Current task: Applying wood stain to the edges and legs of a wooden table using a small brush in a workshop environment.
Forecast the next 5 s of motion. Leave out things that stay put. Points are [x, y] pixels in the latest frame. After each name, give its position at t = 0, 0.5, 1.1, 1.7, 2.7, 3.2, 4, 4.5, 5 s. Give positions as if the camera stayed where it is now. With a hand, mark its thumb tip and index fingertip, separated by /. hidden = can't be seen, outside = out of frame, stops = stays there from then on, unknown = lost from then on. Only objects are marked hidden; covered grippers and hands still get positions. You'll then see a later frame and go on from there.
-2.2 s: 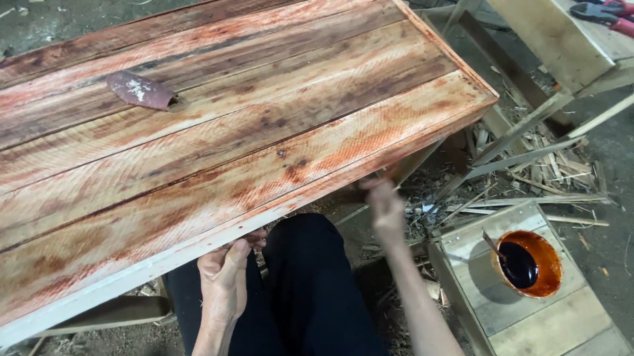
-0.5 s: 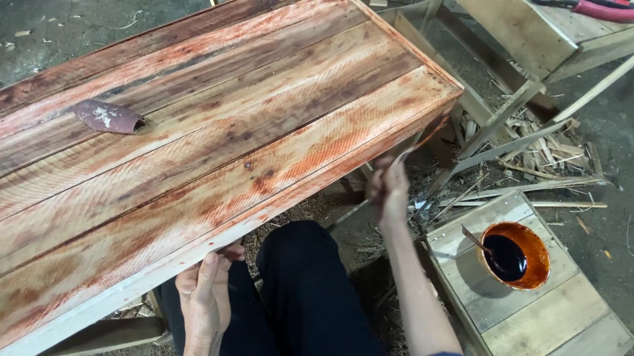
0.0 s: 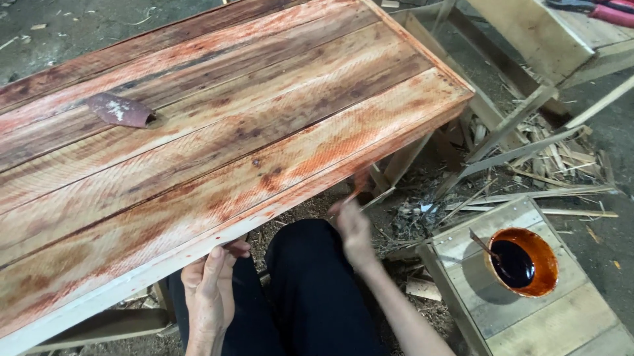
stain-covered toothbrush: [355, 192] [380, 165] [302, 214] [286, 219] [319, 208] [369, 184] [348, 191] [309, 215] [388, 168]
left hand: [218, 249]/[234, 240] [221, 249]/[242, 248] [224, 248]/[243, 253] [216, 269]/[221, 281] [178, 276]/[192, 266] [168, 281]/[186, 279] stops
right hand: [355, 200]/[337, 205] [358, 189]/[347, 189] [316, 218]/[323, 228] [301, 227]/[300, 225] [325, 217]/[323, 217] [358, 199]/[351, 197] [345, 201]/[336, 200] [331, 217]/[326, 221] [372, 188]/[362, 186]

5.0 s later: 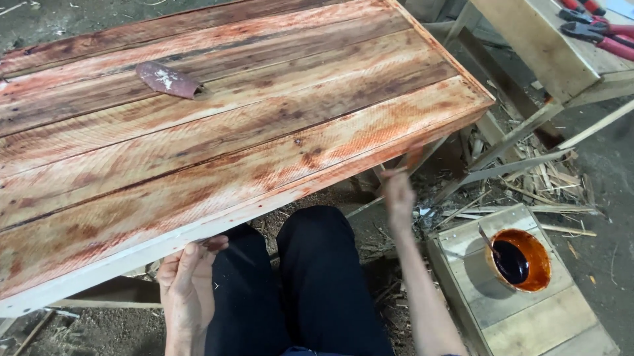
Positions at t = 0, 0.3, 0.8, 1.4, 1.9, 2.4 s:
stain-covered toothbrush: [404, 165] [411, 159] [442, 146] [442, 146] [389, 176] [349, 184]
right hand: [388, 182]/[377, 180] [397, 171]/[383, 172] [418, 151]/[402, 158] [420, 156]/[403, 165] [383, 185]/[366, 185] [353, 194]/[344, 197]

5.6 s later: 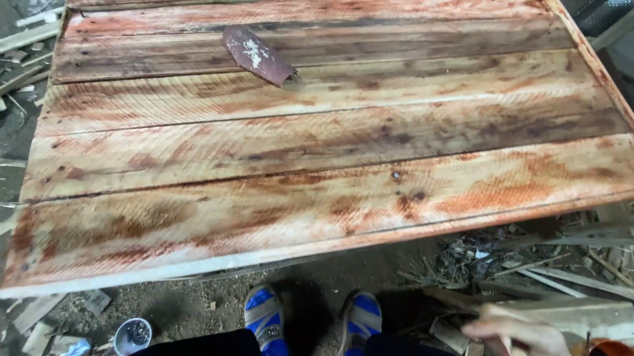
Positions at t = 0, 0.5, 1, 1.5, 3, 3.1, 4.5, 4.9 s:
stain-covered toothbrush: hidden [391, 231] [347, 226] [295, 234] [421, 223] [465, 222] [559, 221] [616, 343]
wooden plank table: [307, 111] [307, 111] [307, 111] [307, 111] [307, 111] [315, 106] [340, 97] [314, 125]
left hand: [36, 339]/[39, 329] outside/[16, 260] [34, 286]/[87, 256] [49, 289]/[95, 254] [173, 259]/[158, 242] [191, 256]/[174, 242] [219, 273]/[210, 267] [148, 287]/[191, 278]
right hand: [494, 352]/[465, 327] [395, 245]/[386, 241] [349, 239]/[339, 235] [305, 249]/[299, 246] [403, 245]/[397, 225] [436, 245]/[425, 199] [515, 237]/[483, 237] outside

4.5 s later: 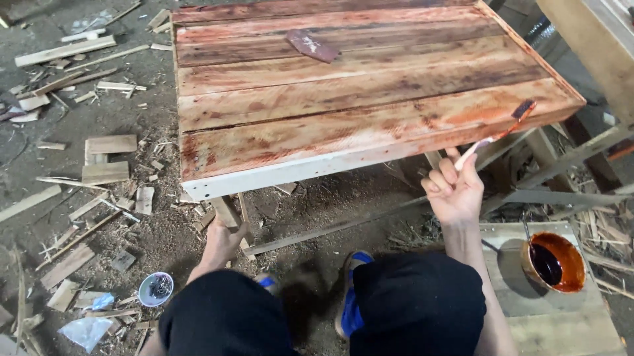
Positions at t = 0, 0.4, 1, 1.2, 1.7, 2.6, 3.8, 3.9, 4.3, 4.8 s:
stain-covered toothbrush: [495, 136] [544, 222] [594, 328] [588, 315] [596, 319] [581, 313] [585, 311] [584, 312] [579, 313] [587, 250]
metal spoon: [528, 237] [528, 237] [528, 237] [528, 237] [529, 232] [553, 232] [551, 236] [550, 235] [536, 232] [525, 232]
left hand: [249, 229]/[241, 225] [202, 223]/[228, 229] [191, 252]/[203, 238] [220, 252]/[217, 248] [512, 239]/[490, 212] [537, 223]/[543, 224] [537, 224]/[541, 225] [536, 222]/[541, 223] [522, 224]/[527, 223] [512, 241]/[501, 216]
right hand: [472, 156]/[452, 156] [508, 262]/[523, 257] outside [603, 347]/[602, 348] [602, 350]/[611, 353] [589, 339]/[592, 341] [609, 342]/[575, 331] [609, 344]/[575, 332] [600, 348]/[574, 344] [589, 277]/[591, 272]

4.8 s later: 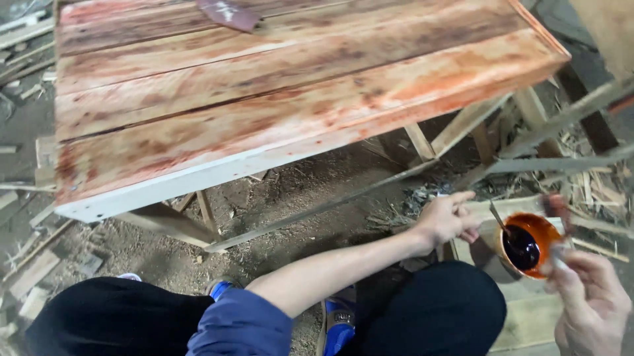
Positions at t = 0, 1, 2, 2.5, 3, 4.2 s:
stain-covered toothbrush: [562, 232] [335, 181] [225, 201] [216, 207] [253, 198] [326, 169]
left hand: [480, 225]/[473, 195] [93, 251]/[95, 239] [61, 251]/[63, 234] [50, 261]/[57, 243] [47, 258]/[50, 238] [141, 244]/[133, 202]
right hand: [561, 264]/[564, 257] [354, 173]/[352, 165] [248, 210]/[244, 200] [238, 220]/[238, 206] [253, 225]/[255, 214] [309, 183]/[313, 181]

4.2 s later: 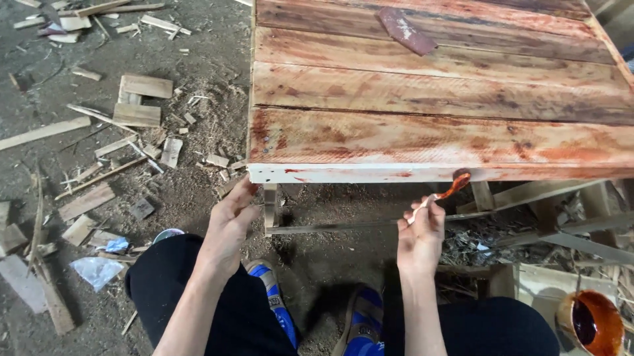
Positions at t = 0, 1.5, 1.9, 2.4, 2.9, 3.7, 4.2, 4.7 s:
stain-covered toothbrush: [439, 196] [406, 189] [378, 188] [406, 191] [335, 196] [388, 189] [365, 190] [276, 190]
left hand: [260, 213]/[257, 171] [266, 203]/[269, 179] [268, 204]/[269, 181] [263, 205]/[264, 184] [261, 210]/[244, 185] [256, 216]/[253, 186] [258, 222]/[255, 185] [257, 224]/[262, 183]
right hand: [416, 203]/[420, 202] [401, 196]/[400, 198] [387, 199]/[386, 196] [402, 197]/[401, 199] [346, 205]/[343, 204] [366, 198]/[366, 195] [350, 199]/[350, 197] [293, 211]/[285, 202]

